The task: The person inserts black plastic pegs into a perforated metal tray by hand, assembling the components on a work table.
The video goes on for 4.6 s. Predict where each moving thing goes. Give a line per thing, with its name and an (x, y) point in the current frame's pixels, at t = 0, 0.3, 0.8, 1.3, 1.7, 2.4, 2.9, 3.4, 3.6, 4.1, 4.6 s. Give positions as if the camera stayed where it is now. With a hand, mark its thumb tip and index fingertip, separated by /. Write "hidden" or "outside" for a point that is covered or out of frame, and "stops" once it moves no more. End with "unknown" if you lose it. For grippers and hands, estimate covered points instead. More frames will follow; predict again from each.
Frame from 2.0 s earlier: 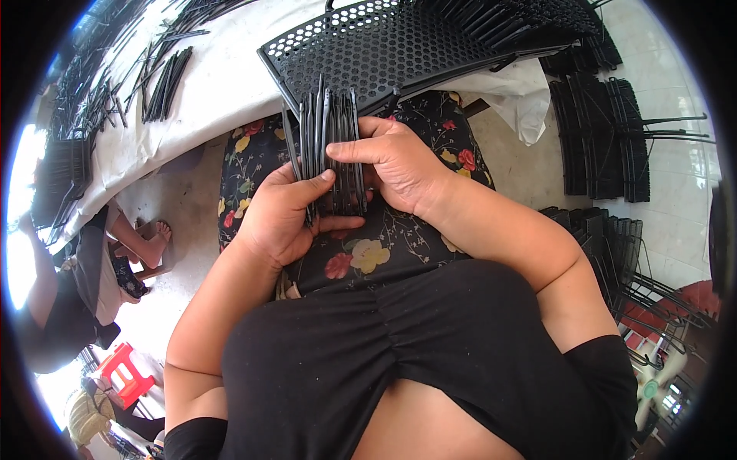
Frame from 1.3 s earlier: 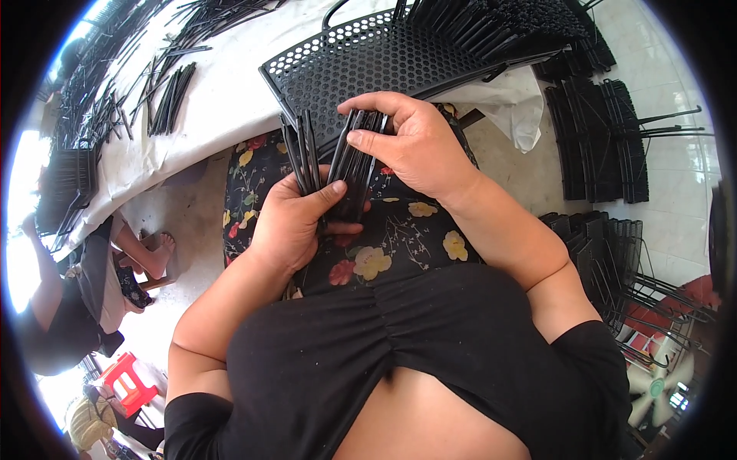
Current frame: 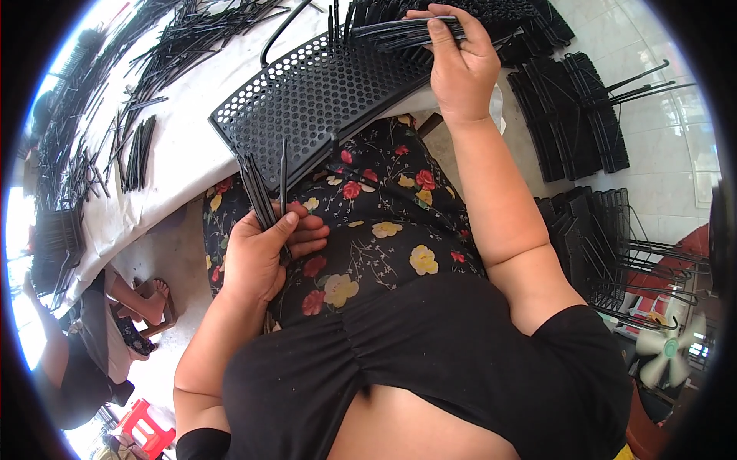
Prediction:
thick bunch of black plastic pegs: (408, 32) (402, 37) (399, 38) (393, 41) (391, 39) (379, 35) (376, 34) (381, 36) (380, 37) (359, 25) hidden
right hand: (439, 21)/(433, 6) (427, 22)/(422, 11) (420, 22)/(414, 9) (412, 25)/(408, 14) (413, 18)/(409, 11) (401, 15)/(395, 7) (394, 13)/outside (406, 11)/outside (401, 13)/(396, 2) (373, 5)/outside (367, 4)/outside

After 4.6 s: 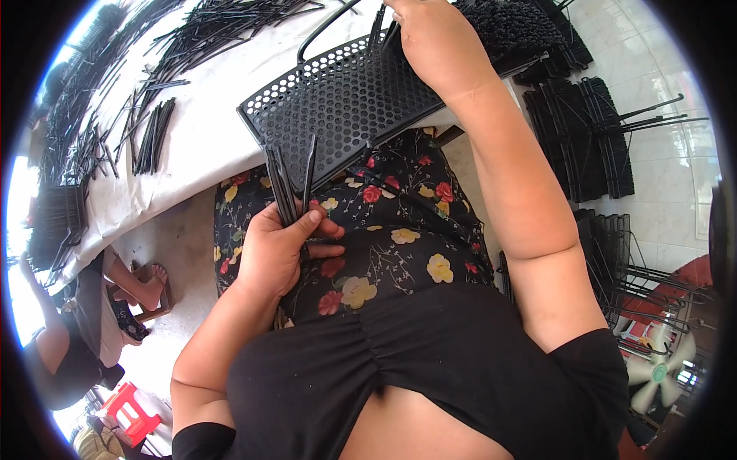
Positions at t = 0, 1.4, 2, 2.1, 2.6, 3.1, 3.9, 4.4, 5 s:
small bunch of black plastic pegs: (284, 193) (301, 189) (303, 186) (305, 185) (302, 186) (328, 189) (316, 183) (325, 189) (320, 182)
few black plastic pegs: hidden (335, 165) (404, 24) (402, 26) (385, 38) (468, 48) (463, 49) hidden hidden
pair of black plastic pegs: hidden hidden hidden hidden hidden hidden hidden (351, 171) (489, 72)
left hand: (316, 210)/(318, 209) (318, 202)/(339, 204) (318, 203)/(333, 207) (320, 204)/(334, 208) (318, 203)/(334, 202) (332, 189)/(350, 195) (323, 196)/(337, 193) (336, 204)/(351, 202) (328, 198)/(343, 198)
right hand: (414, 14)/(402, 5) (341, 149)/(336, 143) (408, 1)/outside outside (380, 45)/(383, 17) (480, 35)/(499, 11) (477, 28)/(488, 8) (377, 122)/(371, 115) (538, 66)/(531, 54)

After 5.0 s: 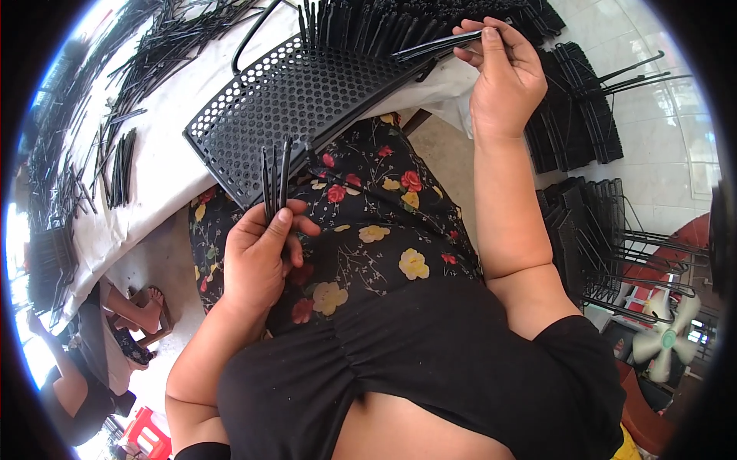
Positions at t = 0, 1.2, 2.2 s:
small bunch of black plastic pegs: (274, 192) (290, 198) (288, 197)
black plastic peg: hidden (312, 183) (428, 37)
left hand: (284, 207)/(300, 205) (299, 215)/(319, 207) (298, 215)/(315, 213)
right hand: (492, 30)/(483, 18) (313, 167)/(309, 149) (439, 16)/outside

